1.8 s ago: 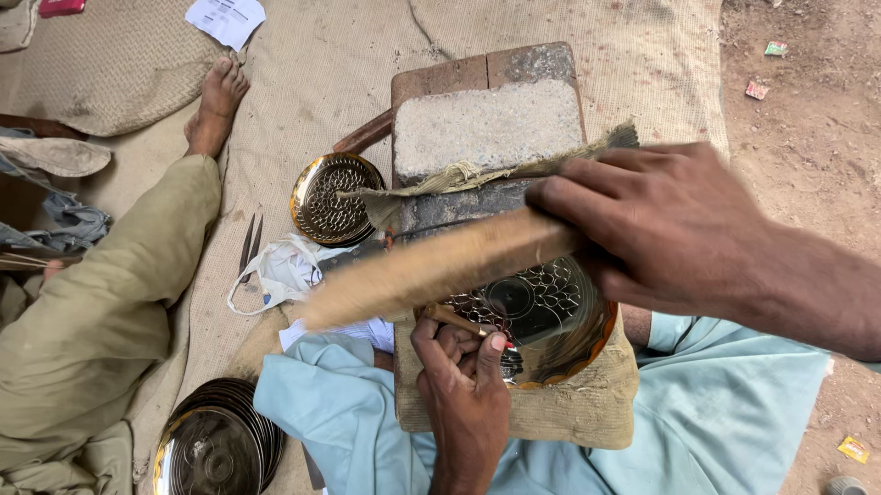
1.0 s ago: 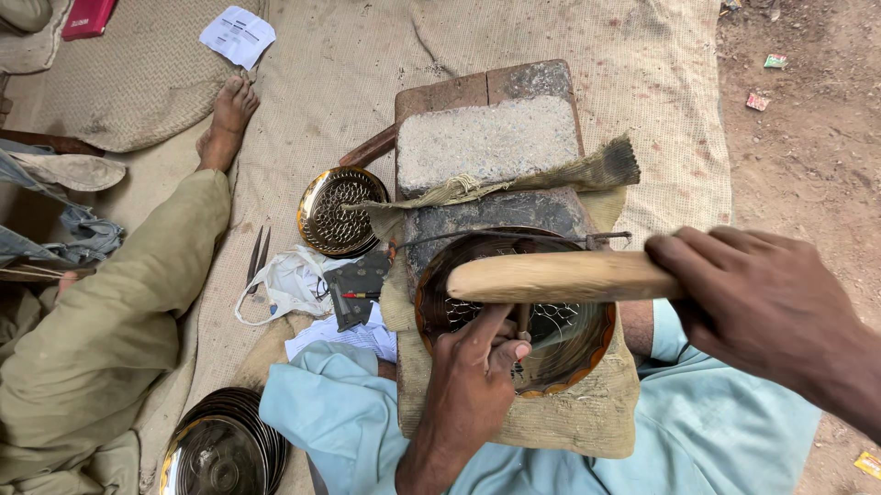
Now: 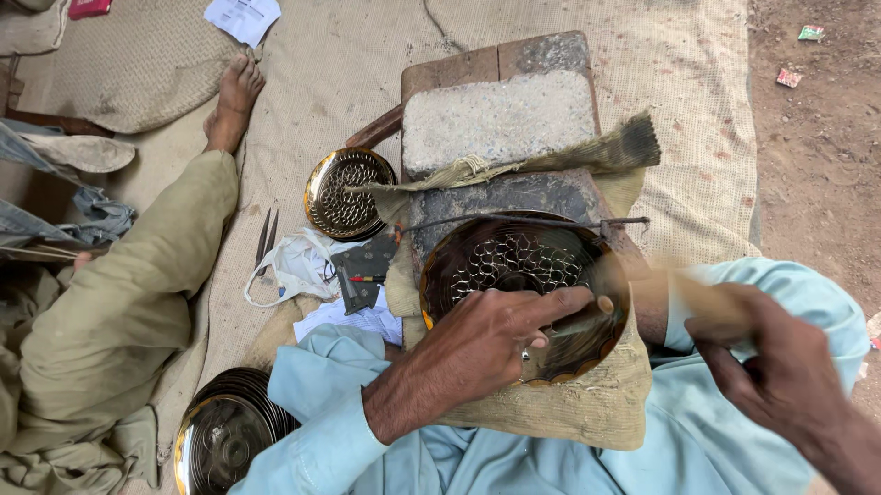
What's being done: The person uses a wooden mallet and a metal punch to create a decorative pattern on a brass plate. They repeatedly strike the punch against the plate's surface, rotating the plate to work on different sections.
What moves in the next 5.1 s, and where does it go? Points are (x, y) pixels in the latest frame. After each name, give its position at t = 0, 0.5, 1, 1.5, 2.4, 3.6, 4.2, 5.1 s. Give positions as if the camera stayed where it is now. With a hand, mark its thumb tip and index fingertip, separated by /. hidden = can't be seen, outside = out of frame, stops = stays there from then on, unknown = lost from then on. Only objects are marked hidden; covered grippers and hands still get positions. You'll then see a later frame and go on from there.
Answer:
wooden mallet: (688, 300) (657, 296) (688, 314) (666, 316) (489, 260) (690, 257) (664, 250) (617, 192)
metal punch with brown handle: (581, 319) (547, 308) (594, 341) (559, 327) (464, 320) (441, 284) (397, 320) (507, 290)
left hand: (538, 344)/(592, 294) (528, 332)/(558, 277) (536, 353)/(615, 324) (514, 340)/(583, 302) (506, 330)/(463, 314) (477, 310)/(440, 256) (438, 341)/(391, 292) (518, 314)/(505, 262)
right hand: (700, 340)/(718, 293) (692, 337)/(699, 285) (700, 350)/(726, 319) (711, 340)/(723, 306) (603, 252)/(558, 191) (700, 325)/(732, 284) (645, 331)/(664, 286) (688, 284)/(679, 213)

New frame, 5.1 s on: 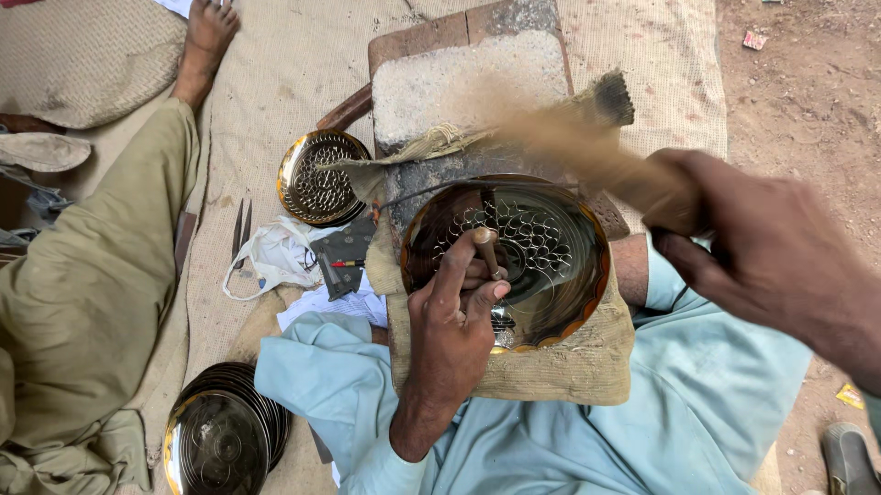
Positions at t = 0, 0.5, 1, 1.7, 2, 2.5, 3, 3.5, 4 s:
wooden mallet: (595, 154) (564, 208) (435, 183) (476, 191) (603, 234) (683, 322) (636, 182) (512, 212) (471, 242)
metal punch with brown handle: (490, 258) (504, 262) (460, 285) (478, 272) (522, 277) (587, 315) (525, 267) (475, 282) (464, 293)
left hand: (503, 282)/(487, 230) (510, 289)/(500, 229) (494, 306)/(456, 272) (503, 303)/(469, 253) (519, 299)/(521, 236) (528, 314)/(593, 294) (512, 303)/(528, 236) (501, 307)/(465, 267) (501, 307)/(457, 286)
right hand: (666, 242)/(656, 172) (658, 238)/(650, 188) (597, 215)/(595, 166) (640, 225)/(626, 172) (704, 272)/(698, 216) (694, 346)/(725, 321) (701, 264)/(698, 198) (642, 200)/(604, 151) (578, 244)/(547, 155)

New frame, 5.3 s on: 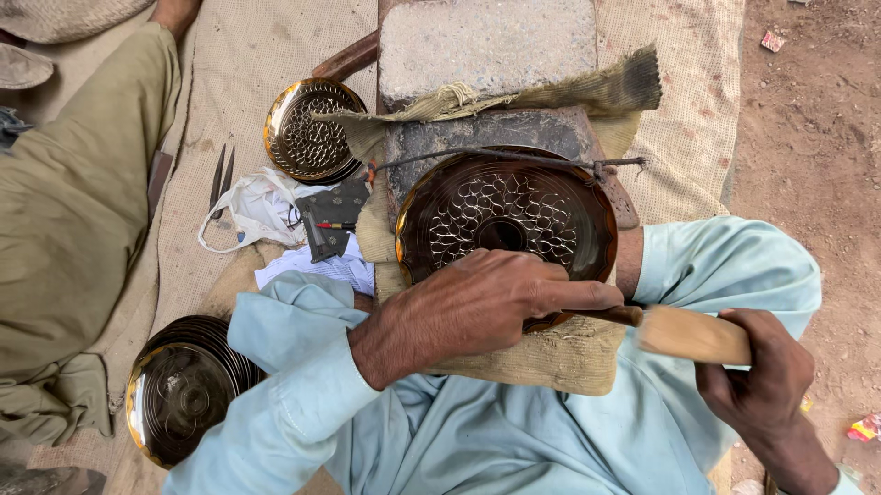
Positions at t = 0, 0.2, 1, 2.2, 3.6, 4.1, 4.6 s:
wooden mallet: (695, 337) (690, 269) (478, 181) (789, 313) (665, 223) (681, 376) (808, 401)
metal punch with brown handle: (608, 312) (562, 259) (469, 254) (621, 278) (544, 241) (622, 332) (625, 322)
left hand: (543, 312)/(618, 299) (525, 278)/(568, 231) (514, 273)/(472, 249) (566, 282)/(663, 263) (534, 248)/(577, 208) (573, 297)/(629, 323) (567, 293)/(652, 313)
right hand: (704, 332)/(730, 316) (705, 299)/(733, 277) (633, 160)/(580, 94) (728, 312)/(774, 303) (767, 276)/(771, 216) (684, 346)/(721, 359) (698, 337)/(726, 338)

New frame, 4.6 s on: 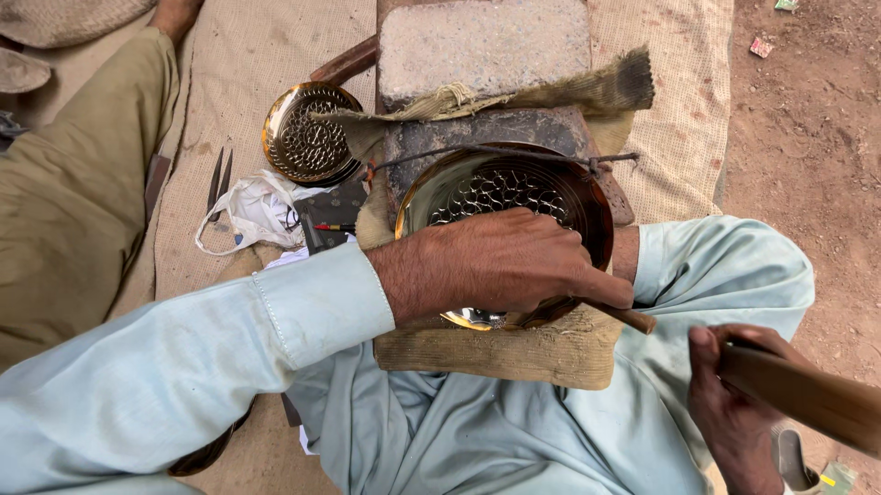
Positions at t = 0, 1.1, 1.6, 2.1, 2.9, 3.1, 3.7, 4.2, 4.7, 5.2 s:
wooden mallet: (801, 395) (517, 175) (535, 199) (535, 115) (789, 242) (740, 337) (733, 341) (827, 363) (677, 188) (565, 108)
metal punch with brown handle: (619, 313) (476, 232) (493, 225) (512, 218) (596, 247) (613, 279) (636, 277) (639, 289) (541, 222) (500, 206)
left hand: (563, 287)/(645, 304) (509, 249)/(478, 223) (515, 247)/(492, 220) (522, 249)/(505, 188) (554, 272)/(608, 220) (541, 273)/(644, 262) (561, 258)/(666, 266) (561, 258)/(656, 276) (532, 241)/(553, 179) (514, 241)/(494, 189)
right hand: (693, 335)/(719, 335) (653, 171)/(619, 115) (689, 180)/(681, 135) (717, 181)/(703, 147) (725, 303)/(749, 269) (692, 334)/(722, 318) (671, 359)/(720, 361) (716, 328)/(765, 322) (763, 237)/(743, 199) (690, 157)/(662, 102)

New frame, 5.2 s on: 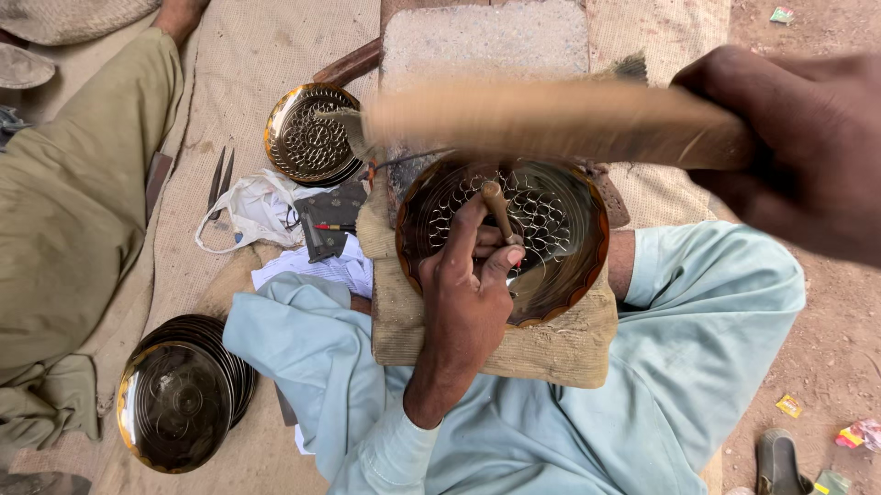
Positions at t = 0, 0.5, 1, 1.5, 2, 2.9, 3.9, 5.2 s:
wooden mallet: (567, 121) (483, 44) (618, 155) (770, 212) (743, 351) (737, 93) (413, 167) (718, 324)
metal punch with brown handle: (501, 214) (471, 232) (529, 226) (603, 241) (627, 315) (527, 226) (466, 248) (616, 297)
left hand: (515, 249)/(496, 198) (516, 245)/(473, 223) (536, 245)/(516, 187) (564, 270)/(611, 216) (564, 279)/(647, 305) (524, 258)/(528, 190) (513, 257)/(469, 243) (561, 290)/(646, 283)
right hand: (688, 172)/(662, 118) (668, 146)/(632, 59) (751, 141)/(727, 97) (732, 256)/(788, 220) (691, 309)/(729, 301) (695, 189)/(739, 142) (614, 175)/(573, 105) (707, 332)/(746, 321)

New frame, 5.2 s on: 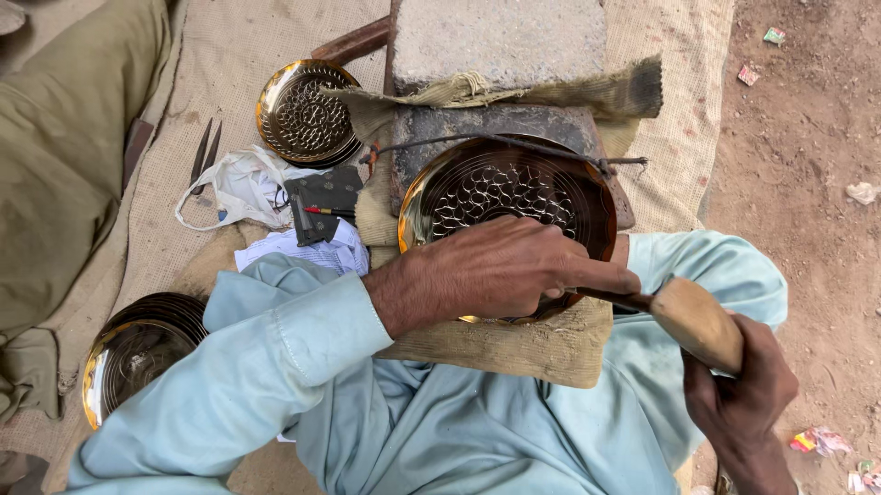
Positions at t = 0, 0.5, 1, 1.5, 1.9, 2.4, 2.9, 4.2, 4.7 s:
wooden mallet: (698, 326) (715, 217) (758, 119) (492, 136) (456, 111) (553, 176) (675, 147) (525, 140) (519, 135)
metal punch with brown handle: (614, 296) (588, 212) (551, 194) (481, 207) (474, 213) (501, 224) (561, 205) (483, 212) (489, 210)
left hand: (559, 286)/(644, 283) (556, 247)/(608, 181) (521, 228)/(557, 163) (506, 232)/(478, 190) (508, 237)/(472, 200) (519, 241)/(493, 200) (525, 230)/(571, 169) (502, 238)/(476, 194) (513, 241)/(483, 188)
right hand: (687, 333)/(725, 324) (727, 272)/(768, 253) (736, 191)/(763, 125) (658, 146)/(624, 95) (634, 168)/(616, 87) (684, 187)/(651, 146) (702, 208)/(732, 212) (683, 140)/(637, 109) (683, 154)/(645, 105)

